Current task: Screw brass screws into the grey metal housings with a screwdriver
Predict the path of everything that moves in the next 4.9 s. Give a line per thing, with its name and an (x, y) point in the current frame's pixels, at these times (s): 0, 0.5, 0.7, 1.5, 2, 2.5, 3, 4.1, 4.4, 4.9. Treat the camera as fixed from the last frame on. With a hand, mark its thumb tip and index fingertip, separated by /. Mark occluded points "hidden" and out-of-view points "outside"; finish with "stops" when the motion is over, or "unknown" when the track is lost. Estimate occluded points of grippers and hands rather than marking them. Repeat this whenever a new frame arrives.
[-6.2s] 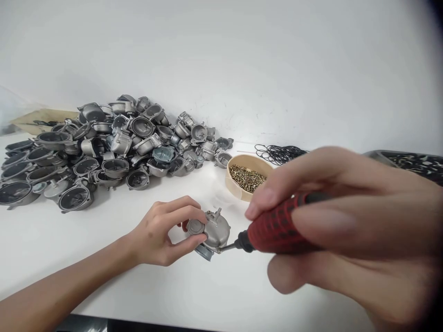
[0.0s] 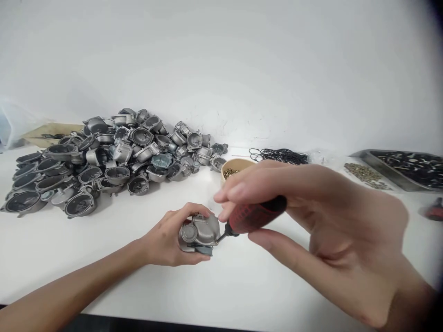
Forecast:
grey metal carburetor housing: (200, 233) (192, 235) (192, 237) (196, 225) (194, 227) (193, 226) stops
red and black screwdriver: (242, 219) (255, 205) (252, 216) (251, 220) (248, 221) stops
brass screw: (217, 243) (203, 247) (204, 252) (210, 237) (208, 237) (207, 235) stops
left hand: (207, 258)/(208, 215) (192, 253)/(208, 203) (195, 254)/(213, 210) (206, 251)/(209, 212) (203, 245)/(205, 222) (202, 242)/(204, 219) (199, 240)/(203, 219) (201, 244)/(201, 218) stops
right hand: (250, 225)/(233, 194) (267, 207)/(271, 186) (268, 215)/(271, 204) (262, 219)/(277, 221) (263, 209)/(258, 213) (258, 206)/(251, 197) (260, 207)/(255, 210) (258, 219)/(255, 209) (256, 215)/(253, 206) (258, 215)/(249, 208)

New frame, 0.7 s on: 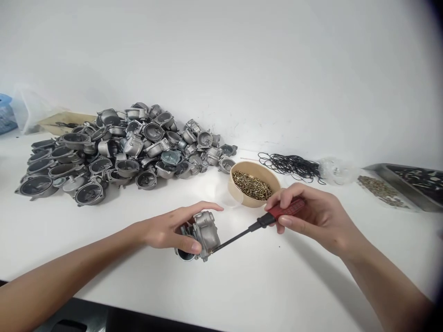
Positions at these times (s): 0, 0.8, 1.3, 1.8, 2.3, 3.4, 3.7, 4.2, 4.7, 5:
grey metal carburetor housing: (199, 236) (202, 224) (200, 226) (199, 225) stops
red and black screwdriver: (263, 221) (259, 224) (255, 224) (253, 221) stops
brass screw: (210, 252) (215, 238) (214, 238) (213, 235) stops
left hand: (202, 254)/(221, 211) (211, 252)/(217, 212) (208, 245)/(211, 222) (207, 242)/(211, 219) (205, 240)/(209, 218) (207, 244)/(207, 218) stops
right hand: (280, 221)/(285, 211) (271, 225)/(286, 229) (273, 215)/(267, 218) (268, 211)/(261, 201) (270, 212)/(264, 215) (267, 224)/(264, 214) (265, 220)/(262, 211) (267, 220)/(257, 212) (268, 215)/(255, 211) (266, 216)/(257, 212)

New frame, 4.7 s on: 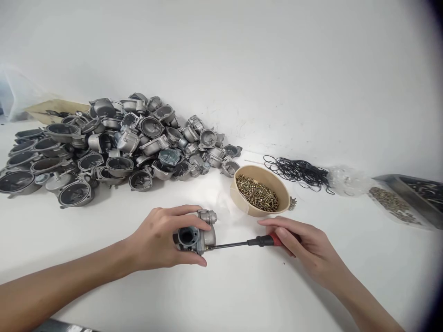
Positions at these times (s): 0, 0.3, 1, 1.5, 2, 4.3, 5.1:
grey metal carburetor housing: (196, 235) (196, 235) (195, 235) (194, 234) (194, 237) (413, 212) (403, 216)
red and black screwdriver: (258, 241) (257, 240) (258, 242) (260, 246) (321, 196) (276, 195) (276, 195)
left hand: (206, 266)/(207, 229) (206, 264)/(208, 228) (205, 265)/(207, 230) (203, 259)/(206, 228) (202, 258)/(206, 230) (205, 260)/(188, 265) (204, 255)/(186, 261)
right hand: (276, 231)/(261, 225) (274, 232)/(263, 226) (269, 223)/(263, 242) (271, 243)/(269, 244) (329, 204)/(331, 199) (391, 204)/(430, 203) (384, 210)/(409, 201)

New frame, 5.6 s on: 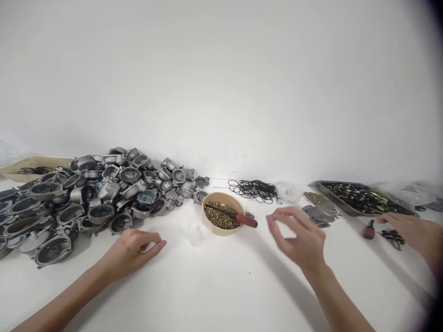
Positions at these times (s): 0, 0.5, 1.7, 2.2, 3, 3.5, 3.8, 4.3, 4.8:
red and black screwdriver: (234, 215) (234, 215) (246, 215) (226, 193) (184, 232) stops
clear plastic cup: (195, 232) (195, 232) (275, 202) (287, 203) (222, 234) (191, 273) (202, 298) (194, 276) (198, 265)
brass screw: hidden hidden hidden hidden hidden hidden hidden (207, 252) (196, 275)
left hand: (162, 240)/(154, 251) (168, 253)/(172, 243) (254, 230)/(250, 220) (231, 200)/(240, 202) (189, 267)/(197, 230) (199, 291)/(197, 254) (198, 330)/(210, 274) (202, 298)/(201, 262) (203, 292)/(201, 242)
right hand: (270, 218)/(269, 220) (194, 248)/(196, 239) (270, 203)/(268, 196) (285, 199)/(284, 187) (215, 247)/(211, 222) (221, 209)/(219, 210) (218, 214)/(214, 214) (215, 249)/(204, 251) (206, 253)/(201, 249)

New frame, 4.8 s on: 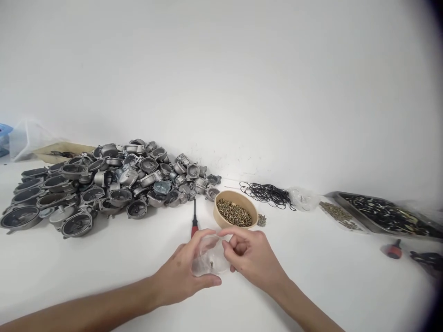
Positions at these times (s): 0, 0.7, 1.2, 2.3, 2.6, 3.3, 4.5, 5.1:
clear plastic cup: (212, 256) (211, 252) (203, 259) (215, 263) (213, 268) (213, 257) (212, 253) (212, 253)
left hand: (218, 283)/(216, 235) (213, 267)/(214, 229) (213, 273)/(218, 248) (210, 274)/(218, 246) (209, 270)/(220, 249) (208, 266)/(216, 241) (206, 270)/(214, 235) (206, 270)/(215, 233)
right hand: (222, 245)/(217, 241) (221, 250)/(210, 234) (230, 210)/(228, 210) (230, 204)/(229, 207) (224, 211)/(219, 209) (227, 210)/(224, 213) (228, 210)/(225, 209) (228, 217)/(228, 219)

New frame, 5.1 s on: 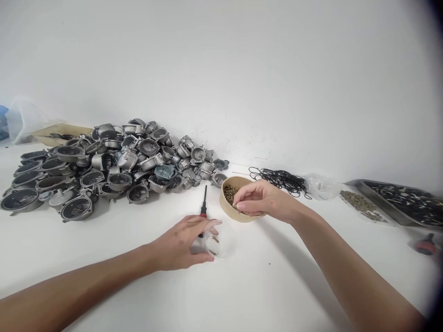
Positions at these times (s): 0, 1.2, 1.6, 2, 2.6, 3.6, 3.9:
clear plastic cup: (216, 242) (214, 241) (214, 242) (219, 249) stops
left hand: (210, 258)/(220, 222) (210, 259)/(220, 223) (211, 257)/(221, 223) (214, 257)/(226, 234) stops
right hand: (236, 205)/(235, 207) (237, 195)/(241, 193) (237, 195)/(238, 197) (247, 191)/(240, 192) (243, 195)/(237, 198) (236, 203)/(234, 208) (243, 198)/(236, 197)

